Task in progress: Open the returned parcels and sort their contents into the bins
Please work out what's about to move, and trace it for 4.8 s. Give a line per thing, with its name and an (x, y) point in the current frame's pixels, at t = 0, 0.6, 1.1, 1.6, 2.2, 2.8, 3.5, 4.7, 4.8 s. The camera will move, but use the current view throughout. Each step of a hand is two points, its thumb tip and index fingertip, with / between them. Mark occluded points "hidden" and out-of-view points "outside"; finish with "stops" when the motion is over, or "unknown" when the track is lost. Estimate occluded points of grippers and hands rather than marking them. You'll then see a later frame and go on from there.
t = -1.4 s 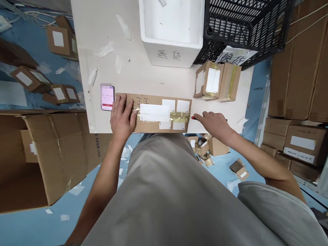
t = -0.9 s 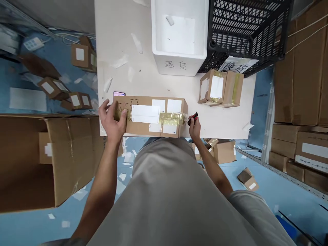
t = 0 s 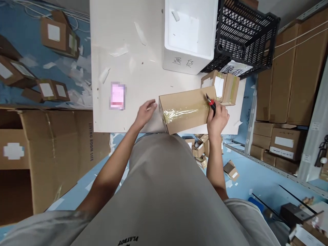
long taped cardboard box: (187, 110) (183, 105) (179, 105) (181, 109) (187, 107) (176, 105) (172, 106) (169, 109) (169, 110)
red and black utility knife: (212, 104) (173, 119) (168, 120) (168, 132) (219, 113) (198, 119) (195, 116) (194, 131) (197, 133)
left hand: (159, 104)/(158, 101) (166, 102)/(165, 93) (165, 101)/(166, 94) (165, 104)/(165, 99) (162, 97)/(159, 90) (194, 110)/(193, 107) (193, 113)/(194, 108) (192, 115)/(195, 108) (191, 116)/(193, 109)
right hand: (212, 109)/(213, 99) (172, 127)/(174, 110) (168, 127)/(172, 113) (174, 146)/(172, 129) (217, 114)/(216, 112) (199, 122)/(194, 117) (197, 121)/(195, 113) (196, 138)/(198, 130) (198, 140)/(200, 132)

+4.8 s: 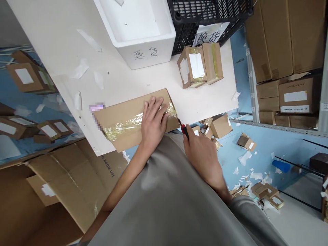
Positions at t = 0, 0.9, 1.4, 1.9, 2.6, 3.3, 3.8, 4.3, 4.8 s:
long taped cardboard box: (136, 120) (123, 124) (167, 106) (161, 109) (161, 111) (163, 109) (165, 108) (165, 109) (155, 113)
red and black utility knife: (183, 128) (195, 108) (200, 98) (177, 102) (150, 117) (147, 115) (144, 118) (192, 104) (175, 111)
left hand: (169, 114)/(170, 105) (77, 137)/(67, 134) (139, 112)/(143, 114) (144, 119)/(138, 105) (146, 122)/(140, 108) (145, 121)/(139, 107) (145, 120)/(138, 107) (144, 120)/(136, 108) unknown

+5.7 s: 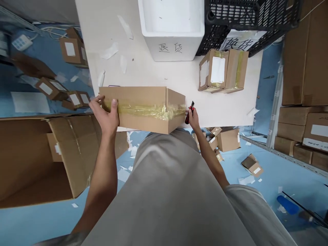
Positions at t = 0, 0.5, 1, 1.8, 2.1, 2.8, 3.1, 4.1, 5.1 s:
long taped cardboard box: (143, 109) (181, 107) (179, 108) (171, 108) (171, 108) (174, 107) (176, 107) (177, 108) (155, 106)
red and black utility knife: (190, 113) (224, 103) (198, 109) (153, 120) (155, 118) (158, 133) (154, 121) (213, 113) (193, 109)
right hand: (190, 108)/(187, 107) (217, 104)/(217, 97) unknown

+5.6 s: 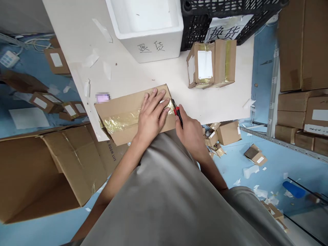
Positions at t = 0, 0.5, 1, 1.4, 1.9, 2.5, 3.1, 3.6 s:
red and black utility knife: (177, 112) (178, 117) (179, 120) (178, 121) (179, 120) (176, 113) (181, 120) (181, 124)
right hand: (178, 119)/(180, 105) (176, 128)/(181, 109) (182, 135)/(184, 116) (182, 134)/(181, 116) (180, 128)/(183, 113) (173, 125)/(181, 111) (180, 127)/(186, 114) (183, 133)/(186, 121)

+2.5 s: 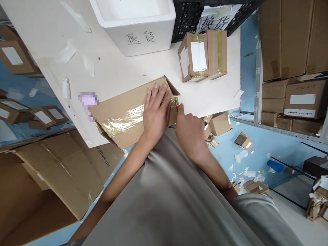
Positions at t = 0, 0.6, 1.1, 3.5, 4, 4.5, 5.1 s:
long taped cardboard box: (134, 112) (136, 113) (138, 116) (146, 104) (148, 102) (151, 99) (147, 90)
red and black utility knife: (177, 107) (182, 114) (183, 118) (196, 101) stops
left hand: (173, 103)/(173, 89) (172, 104)/(175, 91) (173, 107)/(175, 94) (102, 117)/(111, 120) (111, 117)/(110, 122) (128, 130)/(108, 120) (144, 125)/(153, 102)
right hand: (176, 119)/(182, 105) (183, 121)/(187, 108) (187, 126)/(187, 114) (183, 91)/(184, 79) (178, 91)/(174, 82) (172, 62)/(180, 67) (157, 106)/(154, 102)

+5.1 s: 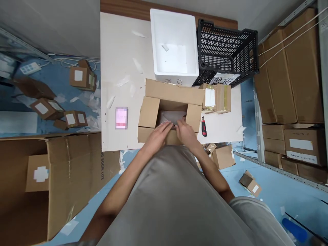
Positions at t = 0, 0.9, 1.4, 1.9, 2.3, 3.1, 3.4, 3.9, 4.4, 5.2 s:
small pink book: (183, 120) (183, 120) (183, 120) (185, 122) (186, 126) (174, 111) (172, 113) (168, 112) (177, 109) (175, 127)
left hand: (162, 138)/(174, 121) (157, 130)/(159, 117) unknown
right hand: (176, 125)/(174, 122) (193, 134)/(192, 134) (192, 136)/(190, 136) (191, 135)/(190, 135) (192, 136)/(190, 135) (174, 129)/(175, 122) (177, 124)/(176, 121) (180, 121)/(181, 118) (178, 120)/(176, 114) (182, 126)/(183, 123)

